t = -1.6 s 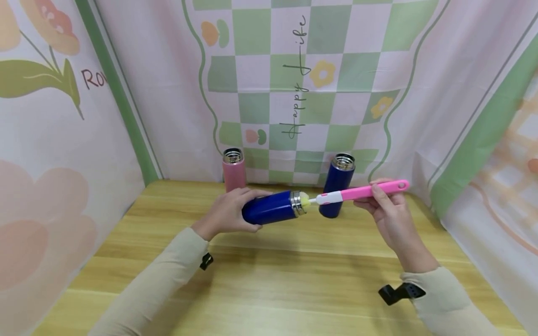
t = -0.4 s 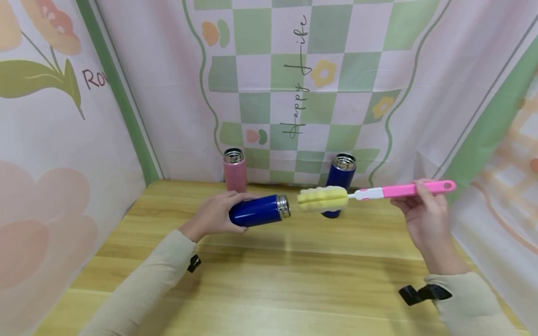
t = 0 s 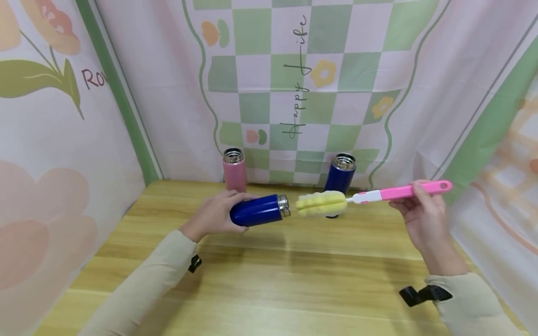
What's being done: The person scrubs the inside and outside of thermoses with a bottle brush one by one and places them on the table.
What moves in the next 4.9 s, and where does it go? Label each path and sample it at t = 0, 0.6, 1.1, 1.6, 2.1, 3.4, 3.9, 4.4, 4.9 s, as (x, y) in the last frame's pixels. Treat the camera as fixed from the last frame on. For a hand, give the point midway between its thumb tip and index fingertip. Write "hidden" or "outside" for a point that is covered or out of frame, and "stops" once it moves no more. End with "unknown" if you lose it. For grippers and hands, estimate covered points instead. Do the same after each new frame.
tall blue thermos: (257, 211) (268, 216) (270, 217) (272, 214) (270, 207) (269, 211) (272, 215) (271, 214) (272, 207)
bottle brush with pink handle and yellow sponge: (373, 196) (359, 192) (363, 190) (367, 191) (366, 196) (363, 196) (363, 189) (365, 191) (364, 198)
left hand: (264, 214) (274, 218) (276, 219) (278, 217) (275, 211) (275, 213) (277, 217) (277, 216) (278, 211)
right hand: (424, 187) (410, 184) (411, 184) (414, 185) (412, 188) (412, 185) (413, 183) (412, 185) (411, 190)

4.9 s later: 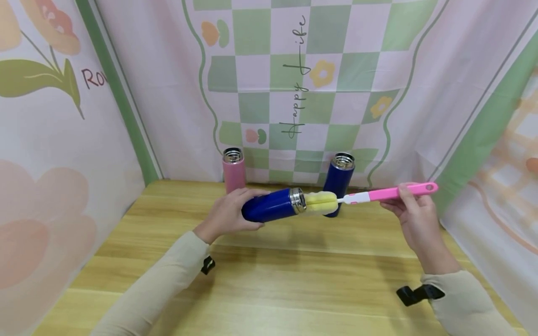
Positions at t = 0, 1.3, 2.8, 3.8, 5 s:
tall blue thermos: (272, 206) (266, 207) (271, 201) (267, 197) (275, 212)
bottle brush with pink handle and yellow sponge: (363, 197) (371, 197) (356, 194) (350, 214) (358, 197)
left hand: (278, 210) (278, 205) (279, 188) (270, 184) (279, 193)
right hand: (409, 189) (419, 189) (403, 190) (394, 199) (404, 187)

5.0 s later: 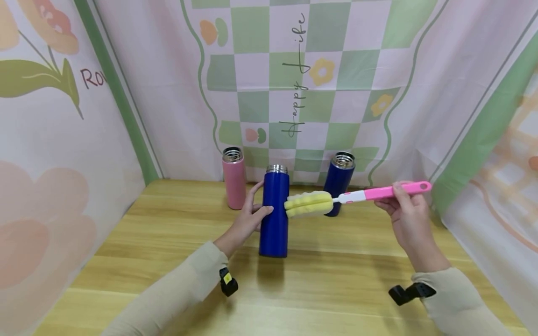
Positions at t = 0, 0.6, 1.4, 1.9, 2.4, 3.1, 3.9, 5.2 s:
tall blue thermos: (275, 212) (276, 215) (278, 215) (276, 210) (270, 202) (266, 199) (268, 202) (274, 212)
bottle brush with pink handle and yellow sponge: (358, 196) (361, 188) (367, 184) (360, 188) (352, 201) (350, 221) (350, 220) (359, 188)
left hand: (279, 193) (284, 198) (285, 198) (281, 193) (272, 186) (265, 183) (272, 186) (280, 195)
right hand: (405, 187) (408, 182) (415, 180) (407, 185) (397, 192) (389, 203) (388, 202) (405, 180)

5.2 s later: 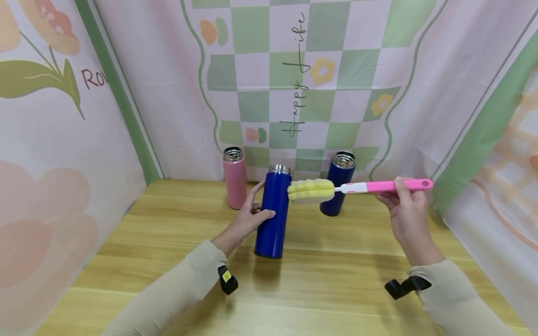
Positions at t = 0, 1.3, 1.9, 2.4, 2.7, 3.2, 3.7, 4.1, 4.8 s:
tall blue thermos: (274, 212) (275, 207) (272, 201) (270, 198) (268, 196) (267, 199) (268, 202) (271, 206) (274, 211)
bottle brush with pink handle and yellow sponge: (360, 188) (360, 188) (354, 200) (352, 210) (352, 219) (351, 219) (350, 217) (350, 210) (361, 194)
left hand: (280, 194) (282, 190) (276, 183) (273, 181) (271, 180) (270, 181) (275, 184) (279, 187) (282, 191)
right hand: (406, 180) (405, 183) (397, 192) (394, 198) (393, 203) (391, 204) (390, 202) (390, 196) (406, 186)

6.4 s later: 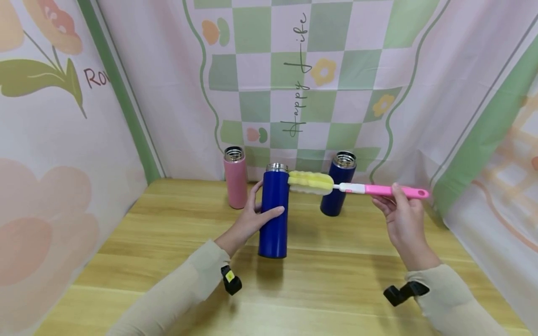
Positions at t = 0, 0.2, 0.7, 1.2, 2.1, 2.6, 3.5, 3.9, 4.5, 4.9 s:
bottle brush with pink handle and yellow sponge: (359, 189) (358, 191) (355, 202) (349, 217) (347, 217) (347, 209) (356, 189) (356, 187) (356, 185) (356, 191)
left hand: (283, 192) (282, 191) (279, 187) (274, 182) (273, 186) (277, 188) (279, 191) (282, 192) (280, 189) (278, 186)
right hand: (403, 185) (402, 187) (398, 194) (389, 203) (387, 201) (388, 194) (399, 180) (400, 178) (401, 179) (399, 184)

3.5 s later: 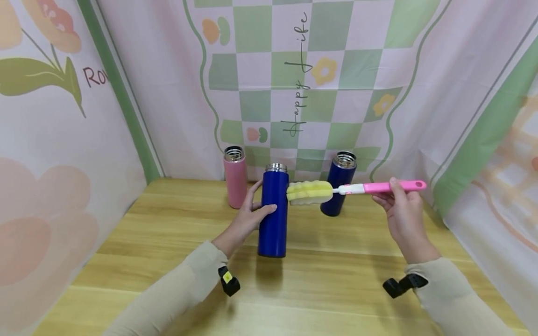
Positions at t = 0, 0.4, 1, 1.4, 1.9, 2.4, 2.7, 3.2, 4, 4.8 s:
tall blue thermos: (274, 211) (272, 211) (273, 208) (273, 206) (270, 199) (268, 195) stops
bottle brush with pink handle and yellow sponge: (356, 189) (357, 187) (357, 185) (356, 191) (353, 203) (354, 215) (354, 220) (344, 223) (328, 226) (338, 225)
left hand: (279, 191) (282, 192) (281, 189) (279, 186) (274, 180) (273, 176) stops
right hand: (400, 180) (400, 178) (402, 179) (400, 184) (394, 192) (393, 199) (392, 202) (384, 207) (369, 211) (379, 210)

